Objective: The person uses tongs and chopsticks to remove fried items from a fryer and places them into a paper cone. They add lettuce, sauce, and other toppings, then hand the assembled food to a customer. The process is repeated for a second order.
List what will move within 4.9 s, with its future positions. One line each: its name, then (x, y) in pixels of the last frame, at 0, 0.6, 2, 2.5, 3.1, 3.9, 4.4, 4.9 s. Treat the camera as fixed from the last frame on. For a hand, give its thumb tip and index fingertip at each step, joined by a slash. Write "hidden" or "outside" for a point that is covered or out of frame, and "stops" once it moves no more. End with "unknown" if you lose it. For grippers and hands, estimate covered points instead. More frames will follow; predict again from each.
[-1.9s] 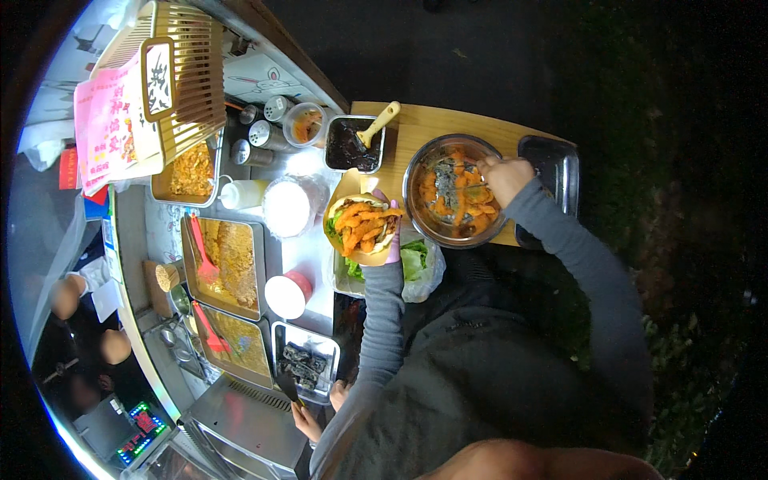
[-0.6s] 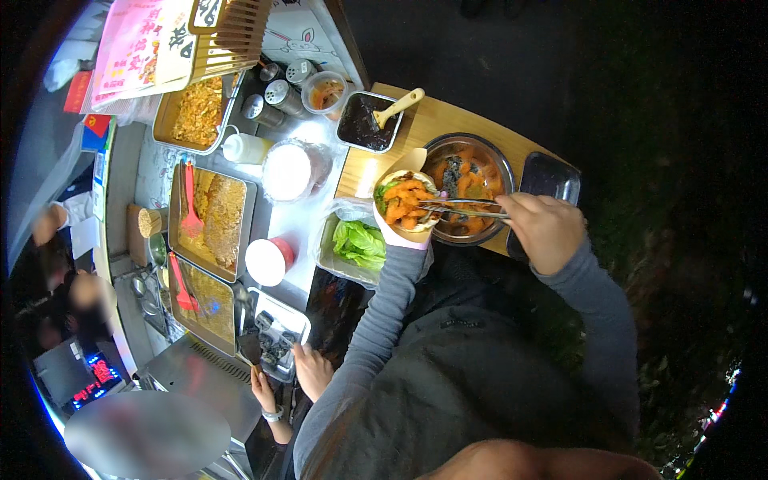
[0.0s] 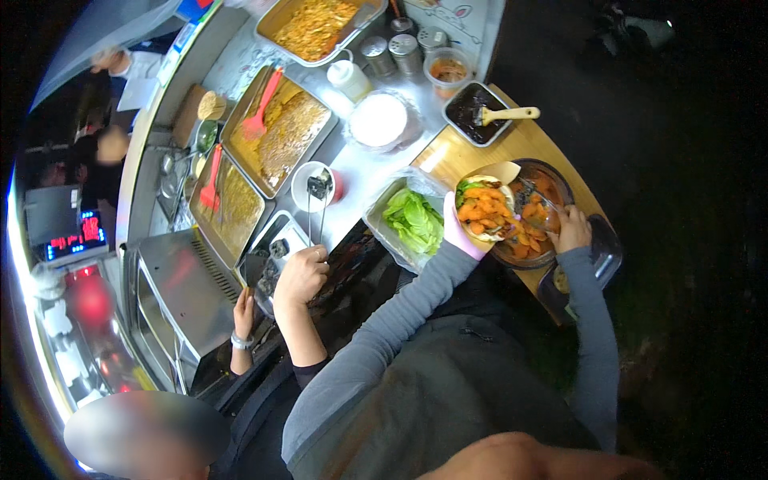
filled flatbread sandwich in paper wrapper: (485, 208) (461, 199) (354, 114) (441, 115) (367, 109) (379, 134) (381, 125) (374, 124)
left hand: (462, 193)/(485, 180) (436, 177)/(467, 170) (323, 90)/(345, 106) (426, 100)/(416, 98) (342, 87)/(351, 95) (341, 135)/(342, 141) (328, 117)/(339, 117) (338, 106)/(352, 96)
right hand: (552, 233)/(559, 204) (491, 159)/(474, 167) (368, 90)/(366, 101) (462, 102)/(452, 98) (379, 86)/(373, 95) (412, 125)/(419, 131) (397, 108)/(401, 108) (382, 105)/(373, 96)

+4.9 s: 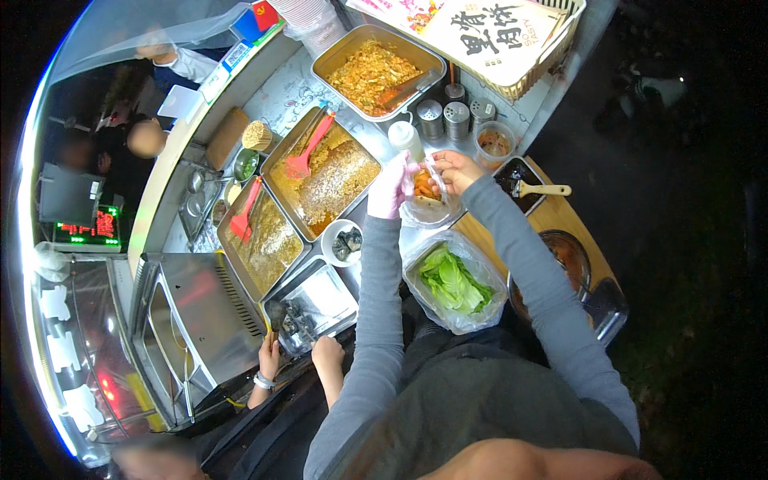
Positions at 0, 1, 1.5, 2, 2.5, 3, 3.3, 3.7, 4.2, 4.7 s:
filled flatbread sandwich in paper wrapper: (426, 187) (435, 192) (442, 193) (430, 237) (214, 178) (188, 126) (203, 128) (185, 127) (177, 126) (120, 88)
clear plastic bag: (426, 192) (436, 190) (444, 194) (425, 283) (199, 189) (186, 124) (202, 127) (184, 125) (177, 124) (118, 88)
left hand: (397, 166)/(409, 157) (403, 173)/(407, 178) (425, 171)/(416, 157) (394, 149)/(391, 135) (163, 114)/(167, 89) (162, 108)/(157, 109) (169, 108)/(168, 112) (156, 111)/(153, 116) (148, 117)/(144, 125) (285, 24)/(286, 14)
right hand: (434, 170)/(426, 160) (455, 164)/(462, 178) (464, 139)/(463, 157) (420, 143)/(417, 125) (406, 176)/(392, 99) (570, 231)/(575, 196) (587, 243)/(599, 216) (584, 227)/(594, 203) (561, 216)/(574, 190) (567, 241)/(563, 229)

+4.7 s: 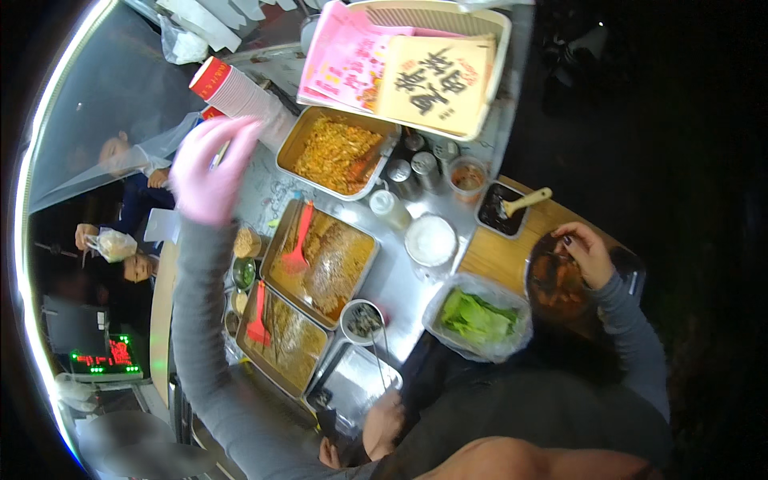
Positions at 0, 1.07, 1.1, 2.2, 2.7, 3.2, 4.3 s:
metal tongs: (558, 263) (558, 263) (558, 263) (558, 263) (559, 269) (613, 309) (608, 293)
printed brown paper wrapper: (434, 84) (608, 63) (641, 141) (571, 288) (549, 280) (557, 275) (597, 254)
round flatbread: (608, 308) (608, 308) (608, 308) (608, 308) (608, 308) (590, 306) (597, 279)
left hand: (246, 138)/(242, 127) (501, 57)/(505, 49) (552, 124)/(560, 113) (553, 299)/(557, 298) (529, 294)/(522, 279) (537, 290)/(533, 272) (594, 290)/(600, 267)
right hand: (565, 241)/(557, 232) (661, 270)/(679, 242) (654, 272)/(686, 232) (575, 319)/(565, 319) (589, 282)/(587, 256) (638, 314)/(634, 313) (629, 324)/(623, 316)

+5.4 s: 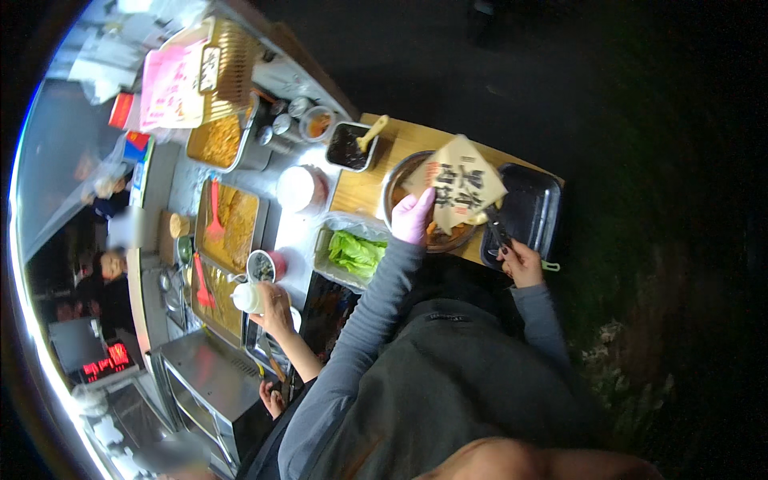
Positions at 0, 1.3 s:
metal tongs: (498, 229) (485, 237)
left hand: (430, 191)/(433, 186) (426, 182)/(430, 166)
right hand: (503, 250)/(499, 238) (484, 249)/(479, 240)

